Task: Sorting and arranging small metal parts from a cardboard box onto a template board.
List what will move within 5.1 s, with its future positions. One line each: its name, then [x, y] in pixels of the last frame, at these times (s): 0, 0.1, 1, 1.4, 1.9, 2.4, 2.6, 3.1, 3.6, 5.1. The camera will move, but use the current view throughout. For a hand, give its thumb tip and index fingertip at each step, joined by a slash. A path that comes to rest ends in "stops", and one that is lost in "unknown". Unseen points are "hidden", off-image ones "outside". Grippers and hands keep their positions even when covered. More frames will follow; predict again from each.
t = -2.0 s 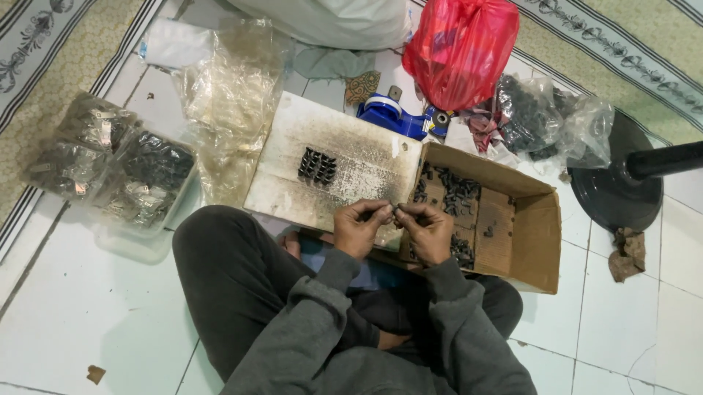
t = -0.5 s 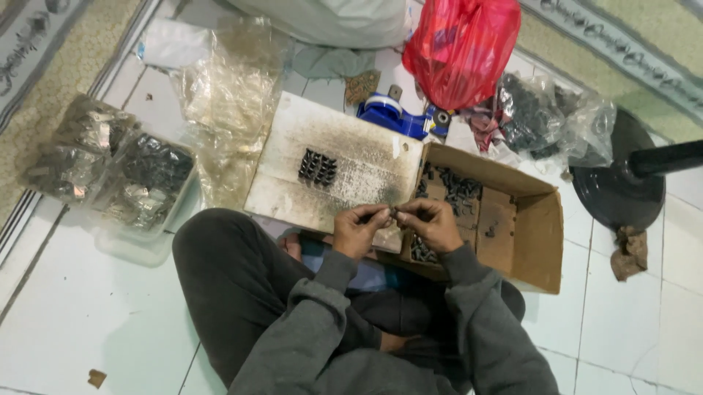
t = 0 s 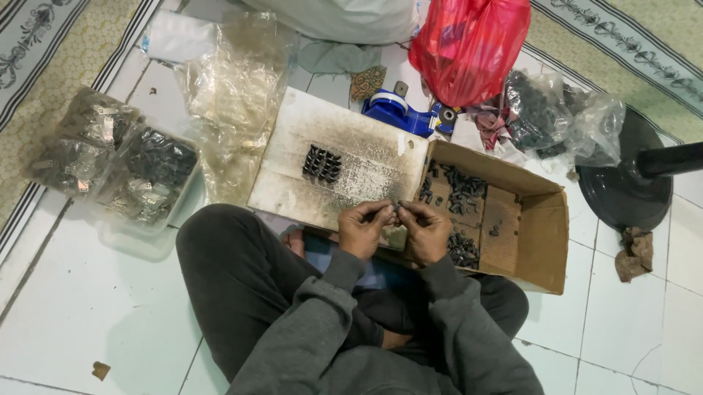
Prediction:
small black metal part: [395, 205] [394, 206] [395, 206] [394, 204] [384, 204] [381, 209] [377, 200] [355, 169] [350, 164] [344, 160]
left hand: [392, 207]/[391, 200] [391, 207]/[391, 201] [393, 206]/[391, 200] [392, 205]/[390, 200] [379, 205]/[376, 199] [380, 210]/[377, 204] [376, 203]/[373, 197] [357, 198]/[352, 187] [356, 200]/[353, 185] [420, 226]/[412, 224]
right hand: [403, 208]/[404, 202] [402, 209]/[401, 203] [400, 209]/[396, 204] [397, 206]/[395, 200] [390, 202]/[389, 198] [382, 211]/[381, 205] [379, 201]/[380, 195] [356, 173]/[360, 159] [352, 172]/[351, 156] [450, 208]/[448, 206]

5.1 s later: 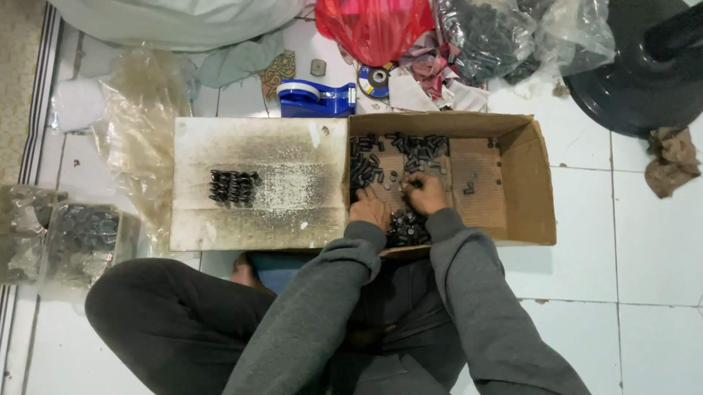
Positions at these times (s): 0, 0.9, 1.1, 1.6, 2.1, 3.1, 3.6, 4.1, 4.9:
small black metal part: hidden [386, 195] [374, 197] [324, 208] [321, 221] [266, 195] [268, 186] hidden hidden
left hand: [379, 211]/[372, 212] [358, 185]/[360, 181] [343, 197]/[342, 190] [321, 214]/[316, 205] [319, 224]/[315, 215] [267, 220]/[264, 204] [272, 226]/[268, 210] [284, 227]/[279, 222] [388, 221]/[387, 231]
right hand: [405, 184]/[405, 181] [391, 197]/[386, 191] [377, 201]/[380, 196] [336, 208]/[334, 204] [328, 221]/[321, 217] [276, 195]/[276, 188] [269, 186]/[272, 179] [301, 182]/[307, 175] [388, 200]/[387, 190]

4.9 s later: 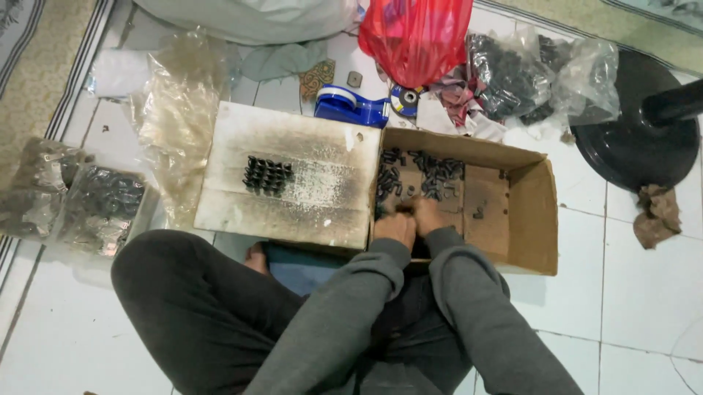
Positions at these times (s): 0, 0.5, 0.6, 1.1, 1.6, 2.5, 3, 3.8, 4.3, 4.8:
small black metal part: hidden hidden hidden [415, 202] [364, 204] [345, 213] [320, 198] [295, 186] hidden hidden
left hand: [404, 230]/[402, 239] [401, 220]/[399, 228] [405, 225]/[402, 223] [386, 211]/[386, 204] [349, 211]/[348, 203] [339, 216]/[336, 208] [311, 209]/[310, 202] [301, 220]/[299, 206] [316, 220]/[315, 208] [395, 224]/[400, 219]
right hand: [403, 211]/[402, 203] [404, 218]/[402, 218] [406, 221]/[406, 220] [417, 203]/[417, 198] [370, 204]/[372, 198] [352, 210]/[346, 207] [327, 197]/[330, 190] [304, 185]/[308, 180] [353, 177]/[358, 173] [423, 213]/[424, 206]

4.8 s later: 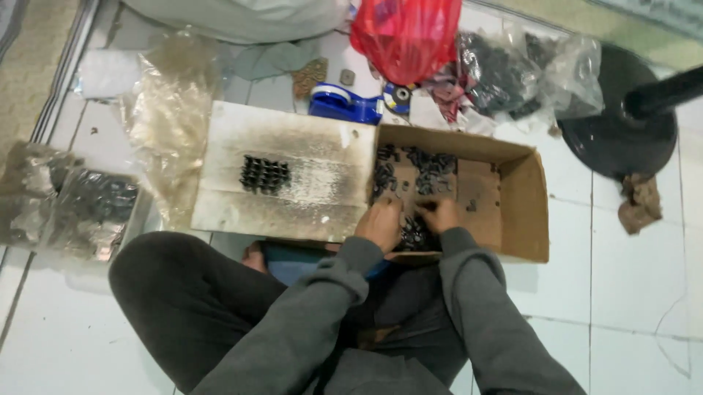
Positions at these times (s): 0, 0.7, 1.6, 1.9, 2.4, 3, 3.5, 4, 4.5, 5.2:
small black metal part: hidden hidden [404, 197] [370, 196] [344, 198] [333, 193] [303, 193] [297, 189] [296, 189] hidden
left hand: [393, 218]/[397, 213] [386, 227]/[386, 231] [369, 202]/[366, 196] [352, 201]/[348, 195] [341, 201]/[335, 194] [331, 201]/[326, 193] [303, 205]/[297, 196] [299, 217]/[305, 216] [300, 218]/[305, 216] [367, 219]/[368, 216]
right hand: [418, 207]/[420, 201] [405, 203]/[405, 199] [406, 199]/[409, 197] [375, 198]/[376, 192] [354, 200]/[353, 195] [336, 205]/[341, 190] [310, 195]/[313, 188] [305, 192]/[313, 189] [308, 196]/[312, 194] [441, 188]/[445, 183]

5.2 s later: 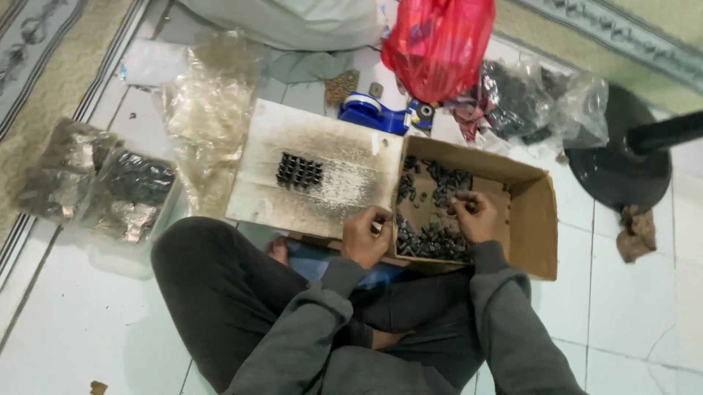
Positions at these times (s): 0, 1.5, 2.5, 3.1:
small black metal part: hidden [419, 210] [432, 206] [386, 203]
left hand: [387, 221]/[389, 218] [411, 233]/[408, 238] [403, 207]/[404, 205] [380, 203]/[375, 197]
right hand: [455, 199]/[459, 195] [423, 210]/[422, 212] [431, 208]/[433, 208] [395, 203]/[397, 197]

